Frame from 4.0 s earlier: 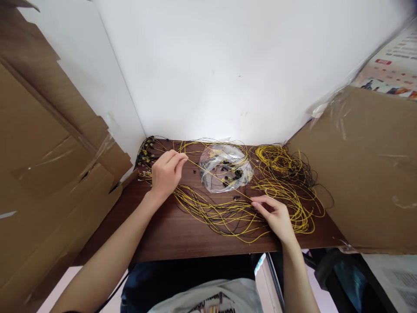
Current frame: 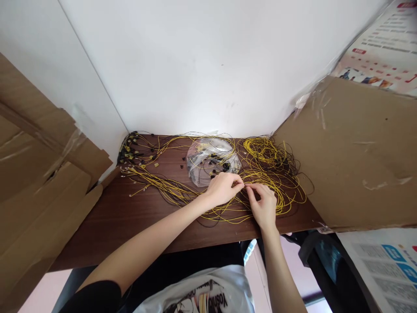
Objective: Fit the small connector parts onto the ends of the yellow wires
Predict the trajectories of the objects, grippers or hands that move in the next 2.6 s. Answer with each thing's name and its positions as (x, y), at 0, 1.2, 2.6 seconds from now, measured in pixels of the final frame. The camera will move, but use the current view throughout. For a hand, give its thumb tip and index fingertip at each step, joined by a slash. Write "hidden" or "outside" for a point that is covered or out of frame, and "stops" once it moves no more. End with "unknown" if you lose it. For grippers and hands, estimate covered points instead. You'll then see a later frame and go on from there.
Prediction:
right hand: (249, 188)/(245, 187) (253, 187)/(251, 184) (257, 186)/(255, 185)

